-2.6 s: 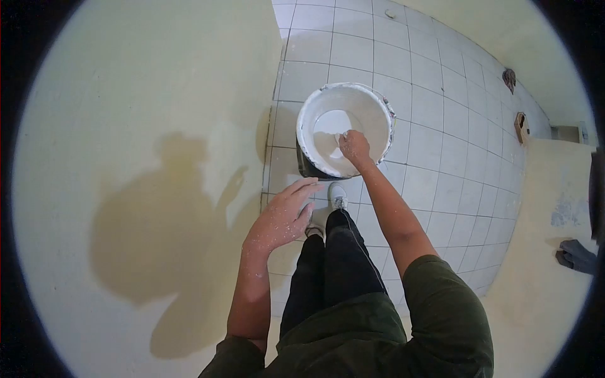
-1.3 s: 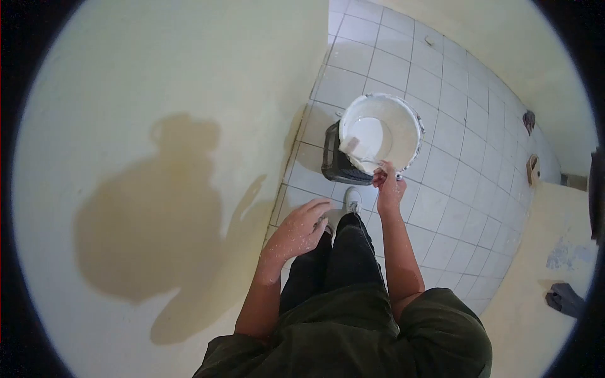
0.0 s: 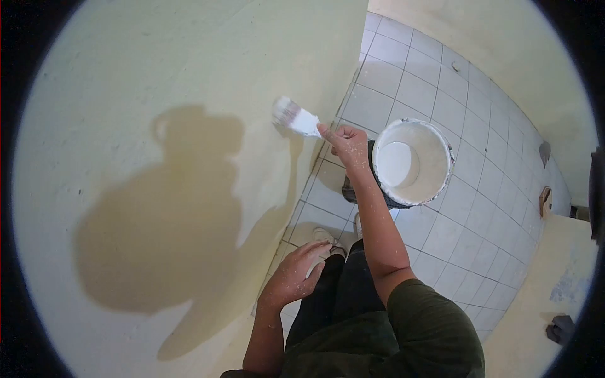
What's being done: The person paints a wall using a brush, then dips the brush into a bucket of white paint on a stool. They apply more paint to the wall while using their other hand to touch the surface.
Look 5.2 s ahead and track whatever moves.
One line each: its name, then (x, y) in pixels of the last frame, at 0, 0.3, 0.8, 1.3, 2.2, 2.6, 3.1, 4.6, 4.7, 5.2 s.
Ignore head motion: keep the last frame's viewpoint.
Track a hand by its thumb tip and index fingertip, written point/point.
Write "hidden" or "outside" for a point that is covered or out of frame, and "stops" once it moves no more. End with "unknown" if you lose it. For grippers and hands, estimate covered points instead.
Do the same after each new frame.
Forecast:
white paintbrush: (304, 122) (304, 131) (319, 94) (327, 142) (315, 155) (301, 125) (307, 143) (291, 132) (288, 114) (298, 169)
left hand: (323, 266)/(329, 246) (329, 260)/(336, 240) (332, 252)/(340, 233) (336, 244)/(345, 224) (302, 245)/(308, 222) (305, 247)/(313, 225) (313, 248)/(322, 226) (327, 260)/(335, 239) (329, 262)/(336, 240) (334, 271)/(341, 250)
right hand: (320, 129)/(334, 145) (314, 135)/(325, 148) (332, 105)/(343, 122) (325, 139)/(337, 148) (320, 156)/(330, 161) (315, 128)/(333, 139) (315, 146)/(327, 153) (307, 137)/(323, 152) (310, 122)/(328, 143) (307, 174)/(318, 184)

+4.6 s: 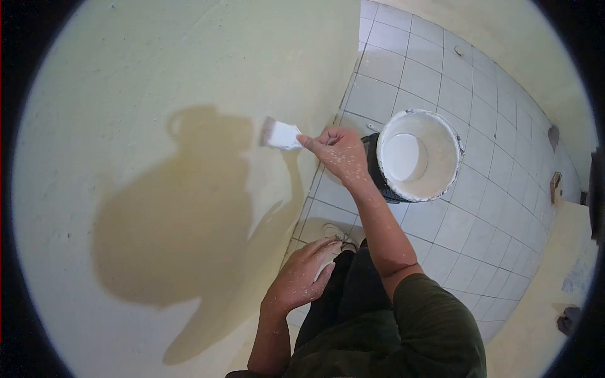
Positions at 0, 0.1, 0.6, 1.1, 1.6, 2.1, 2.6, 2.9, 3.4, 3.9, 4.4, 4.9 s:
white paintbrush: (285, 136) (277, 122) (301, 169) (270, 155) (288, 158) (296, 160) (247, 148) (252, 143) (280, 167) (300, 165) (255, 182) (289, 183)
left hand: (330, 267)/(337, 244) (331, 268)/(339, 245) (337, 277)/(344, 256) (344, 279)/(350, 257) (338, 279)/(344, 258) (342, 282)/(347, 261) (351, 287)/(352, 264) (332, 288)/(332, 264) (306, 295)/(308, 274) (305, 286)/(309, 264) (313, 288)/(317, 266) (322, 291)/(327, 268)
right hand: (302, 141)/(321, 154) (300, 128)/(322, 148) (310, 174)/(322, 183) (287, 170)/(302, 181) (300, 168)/(310, 175) (303, 169)/(320, 175) (272, 164)/(292, 176) (265, 150)/(293, 163) (286, 172)/(306, 184) (302, 173)/(320, 176) (268, 190)/(297, 200) (297, 190)/(314, 194)

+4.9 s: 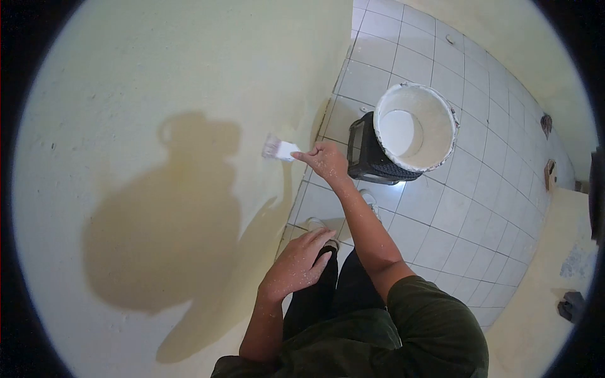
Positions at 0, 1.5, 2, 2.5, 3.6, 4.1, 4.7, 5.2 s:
white paintbrush: (287, 151) (278, 138) (313, 153) (286, 119) (295, 139) (314, 138) (297, 115) (296, 133)
left hand: (326, 257)/(331, 231) (326, 253)/(328, 227) (338, 253)/(340, 228) (343, 250)/(344, 225) (341, 226)/(343, 200) (349, 208)/(350, 183) (341, 230)/(344, 204) (319, 248)/(321, 222)
right hand: (295, 157)/(312, 163) (289, 144)/(310, 152) (312, 154)/(326, 156) (299, 121)/(319, 136) (302, 141)/(319, 150) (317, 142)/(328, 145) (309, 121)/(325, 133) (304, 137)/(317, 143)

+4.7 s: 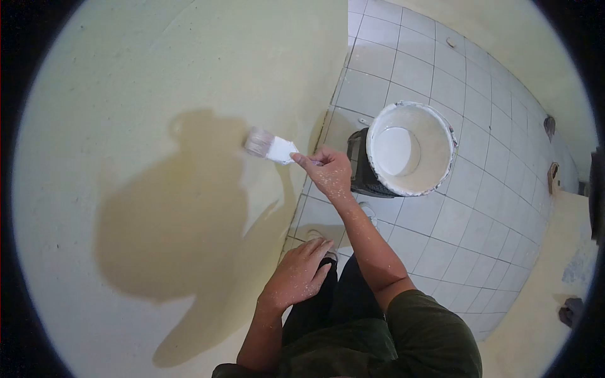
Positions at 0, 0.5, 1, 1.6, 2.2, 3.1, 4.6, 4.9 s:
white paintbrush: (282, 151) (287, 159) (293, 160) (259, 177) (293, 167) (270, 170) (309, 158) (294, 136)
left hand: (325, 267)/(328, 241) (305, 282)/(307, 257) (303, 284)/(305, 260) (294, 284)/(295, 260) (304, 285)/(306, 261) (304, 280)/(307, 256) (329, 255)/(329, 228) (331, 254)/(330, 227)
right hand: (294, 158)/(311, 168) (294, 163)/(309, 169) (296, 166)/(310, 170) (272, 184)/(292, 194) (300, 172)/(312, 176) (283, 175)/(302, 183) (308, 162)/(321, 162) (303, 135)/(321, 146)

